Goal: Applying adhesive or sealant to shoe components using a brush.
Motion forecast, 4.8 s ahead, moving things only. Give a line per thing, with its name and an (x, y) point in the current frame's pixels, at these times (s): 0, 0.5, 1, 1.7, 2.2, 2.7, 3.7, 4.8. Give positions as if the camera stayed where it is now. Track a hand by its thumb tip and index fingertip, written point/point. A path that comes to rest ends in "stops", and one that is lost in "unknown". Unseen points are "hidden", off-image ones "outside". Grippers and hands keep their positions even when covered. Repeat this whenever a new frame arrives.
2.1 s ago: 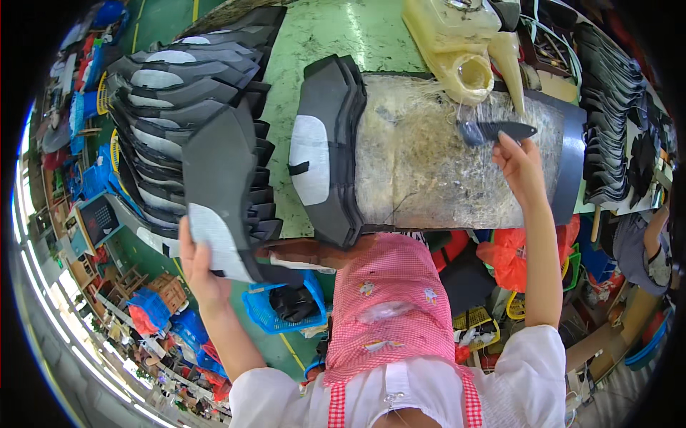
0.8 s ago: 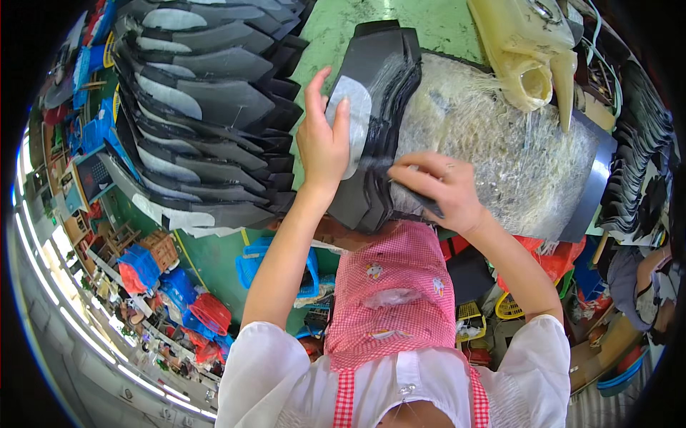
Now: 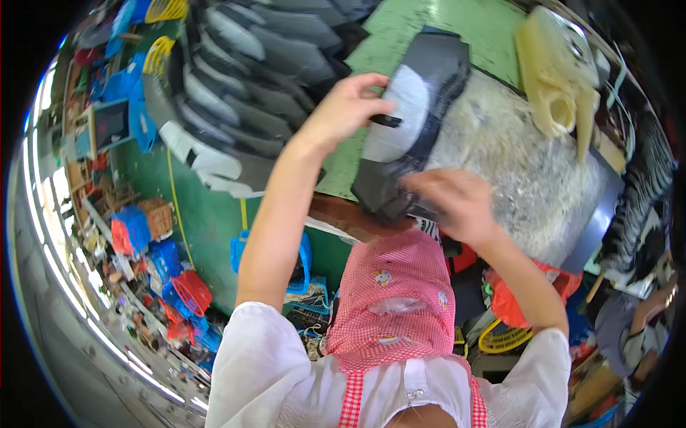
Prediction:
black glue brush: (418, 198) (480, 147) (591, 132) (488, 84) (431, 217) (429, 175) (581, 140) (434, 211)
black shoe piece with white patch: (405, 120) (212, 155) (204, 164) stops
black shoe piece with white patch: hidden (417, 122) (417, 122) (417, 122) (417, 122) (418, 121) outside outside
left hand: (398, 106)/(396, 90) (188, 178)/(175, 163) (382, 110)/(372, 87) (406, 111)/(396, 91) (412, 109)/(404, 88) (401, 113)/(406, 92) (389, 108)/(385, 69) (414, 114)/(399, 98)
right hand: (435, 195)/(416, 177) (483, 149)/(481, 134) (590, 133)/(593, 129) (474, 94)/(477, 90) (441, 219)/(430, 206) (450, 184)/(434, 167) (581, 136)/(582, 131) (432, 214)/(429, 198)

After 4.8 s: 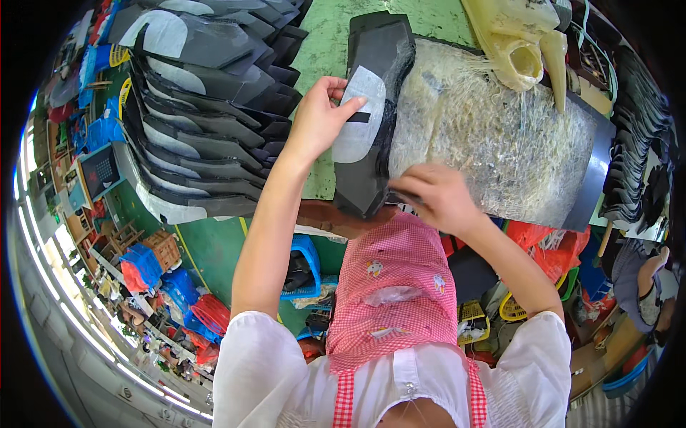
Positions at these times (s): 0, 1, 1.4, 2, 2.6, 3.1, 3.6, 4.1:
black glue brush: (405, 195) (435, 134) (554, 84) (429, 84) (398, 199) (427, 103) (407, 99) (438, 139)
black shoe piece with white patch: (370, 116) (179, 92) (162, 75) stops
black shoe piece with white patch: hidden (367, 117) (367, 117) (367, 117) (367, 117) (367, 117) (367, 117) (365, 144)
left hand: (363, 100)/(347, 87) (134, 103)/(134, 81) (240, 94)/(233, 53) (352, 119)/(341, 101) (359, 111)/(346, 94) (327, 84)/(345, 91) (325, 77)/(349, 79) (349, 169)/(342, 139)
right hand: (404, 198)/(396, 183) (444, 141)/(438, 128) (553, 89)/(557, 81) (426, 87)/(427, 81) (413, 210)/(391, 193) (420, 127)/(408, 107) (407, 120)/(386, 104) (437, 143)/(426, 129)

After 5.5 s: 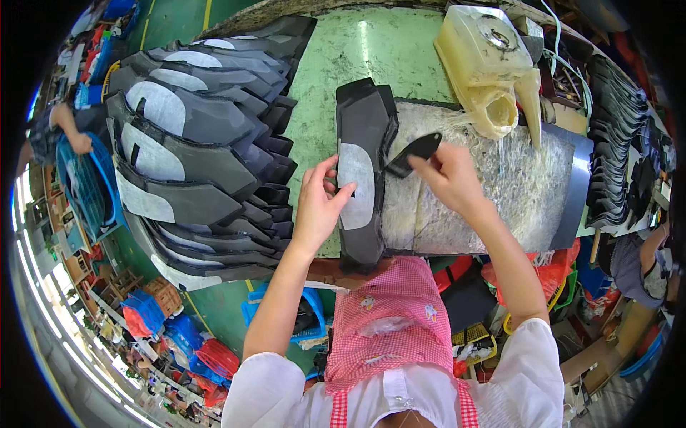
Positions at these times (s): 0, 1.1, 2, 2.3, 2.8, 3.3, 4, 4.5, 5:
black glue brush: (414, 155) (387, 184) (441, 209) (517, 134) (418, 142) (398, 225) (376, 226) (420, 207) (520, 134)
black shoe piece with white patch: (364, 182) (364, 182) (209, 266) (142, 235) (166, 231) stops
black shoe piece with white patch: hidden hidden (364, 191) (364, 191) (364, 191) (364, 191) (364, 191) (261, 263) (175, 260)
left hand: (352, 187)/(337, 158) (330, 152)/(343, 154) (218, 299)/(215, 250) (102, 244)/(87, 237) (347, 187)/(334, 158) (351, 187)/(340, 160) (332, 148)/(337, 152) (254, 294)/(248, 257) (117, 267)/(86, 273)
right hand: (411, 160)/(410, 152) (401, 212)/(381, 196) (450, 212)/(443, 202) (512, 140)/(517, 144) (419, 157)/(417, 148) (407, 223)/(400, 214) (391, 228)/(364, 218) (428, 213)/(417, 201) (519, 140)/(523, 137)

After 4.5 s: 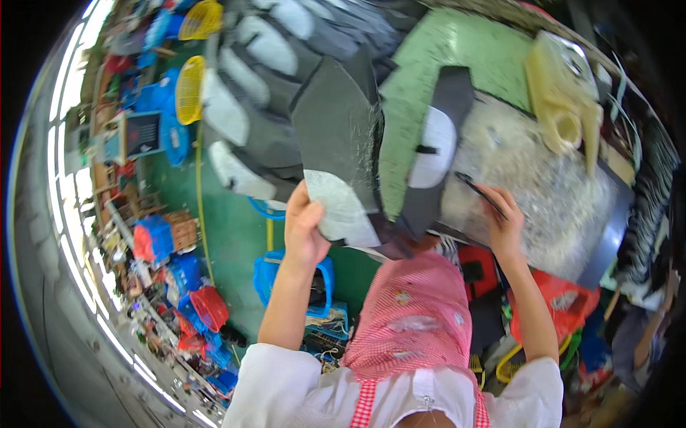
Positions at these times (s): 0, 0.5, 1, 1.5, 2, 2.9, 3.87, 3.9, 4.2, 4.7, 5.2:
black glue brush: (481, 195) (583, 151) (542, 142) (491, 116) (454, 228) (486, 200) (544, 175) (552, 176) (594, 138) (597, 128) (597, 128)
yellowish cone-shaped cap: (592, 133) (592, 133) (592, 133) (592, 133) (592, 133) (592, 133) (592, 133) (592, 133) (592, 133) (582, 130) (619, 135)
black shoe piece with white patch: (341, 171) (241, 149) stops
black shoe piece with white patch: (439, 150) (439, 150) (439, 150) (439, 150) (439, 150) (483, 176) (229, 179) (229, 179) (229, 179) hidden hidden
left hand: (315, 204)/(321, 170) (180, 127)/(141, 119) (422, 151)/(413, 136) (425, 151)/(421, 135) (423, 153)/(417, 137) (451, 192)/(451, 177) (341, 141)/(352, 143) (370, 146)/(379, 151) (410, 156)/(420, 171) (471, 131)/(471, 147) (544, 101)/(560, 52)
right hand: (486, 203)/(481, 187) (577, 158)/(580, 157) (541, 161)/(544, 150) (489, 137)/(494, 132) (462, 237)/(451, 225) (477, 195)/(478, 191) (528, 182)/(536, 175) (529, 176)/(537, 169) (574, 141)/(581, 138) (574, 158)/(587, 146) (630, 163)/(626, 130)

